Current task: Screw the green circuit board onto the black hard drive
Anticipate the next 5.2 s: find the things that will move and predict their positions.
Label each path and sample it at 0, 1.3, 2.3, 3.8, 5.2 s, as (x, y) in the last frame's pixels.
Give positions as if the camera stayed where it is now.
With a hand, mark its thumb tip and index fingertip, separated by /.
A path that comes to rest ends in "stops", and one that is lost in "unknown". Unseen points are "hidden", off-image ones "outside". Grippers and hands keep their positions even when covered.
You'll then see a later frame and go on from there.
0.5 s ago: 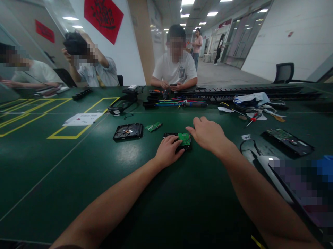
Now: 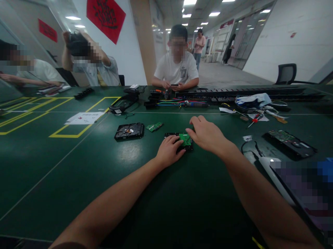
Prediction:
right hand: (191, 129)/(192, 126) (191, 132)/(187, 125) (192, 134)/(186, 131) (188, 130)/(188, 132) (189, 132)/(191, 130)

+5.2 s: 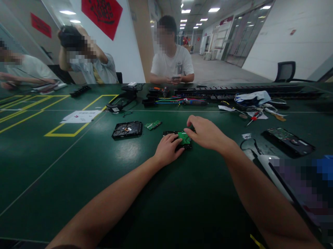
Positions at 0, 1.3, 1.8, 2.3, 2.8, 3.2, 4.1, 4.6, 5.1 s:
right hand: (188, 130)/(190, 127) (191, 123)/(187, 122) stops

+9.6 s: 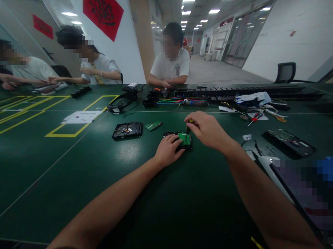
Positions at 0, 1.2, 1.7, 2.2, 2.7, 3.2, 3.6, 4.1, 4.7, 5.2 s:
yellow and black screwdriver: (188, 128) (190, 128) (191, 127) (194, 129) (200, 133) (200, 132) (201, 134) (205, 135) (203, 134) (200, 134)
black hard drive with green circuit board: (178, 141) (178, 141) (178, 141) (178, 142) (182, 144) stops
left hand: (185, 150)/(184, 141) (185, 150)/(184, 141) (184, 151)/(184, 142) (184, 151)/(184, 142) (188, 155)/(189, 145) stops
right hand: (190, 124)/(186, 124) (191, 131)/(188, 121) (191, 131)/(191, 119) (194, 134)/(195, 121) (201, 138)/(202, 125) (202, 137)/(204, 125) (200, 139)/(204, 126) (199, 140)/(208, 127) (201, 139)/(206, 128) (199, 141)/(202, 128)

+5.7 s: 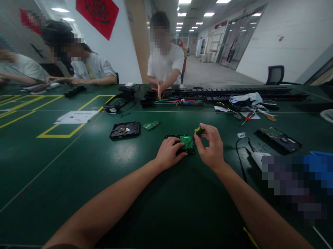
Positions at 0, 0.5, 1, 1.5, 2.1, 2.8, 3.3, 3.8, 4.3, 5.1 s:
right hand: (198, 137)/(201, 124) (196, 138)/(199, 126) (197, 138)/(197, 124) (194, 136)/(194, 123) (194, 135)/(199, 125) (196, 138)/(199, 123) (194, 138)/(197, 124) (196, 136)/(200, 122) (191, 137)/(193, 126) (195, 137)/(198, 121)

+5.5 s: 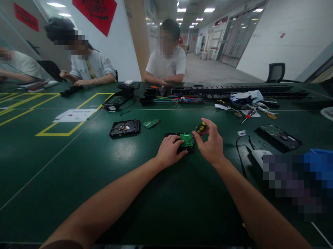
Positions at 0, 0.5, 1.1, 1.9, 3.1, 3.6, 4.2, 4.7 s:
right hand: (196, 134)/(202, 119) (194, 134)/(200, 121) (192, 133)/(198, 120) (194, 132)/(198, 117) (195, 134)/(193, 119) (193, 133)/(195, 120) (194, 134)/(195, 118) (192, 134)/(197, 121)

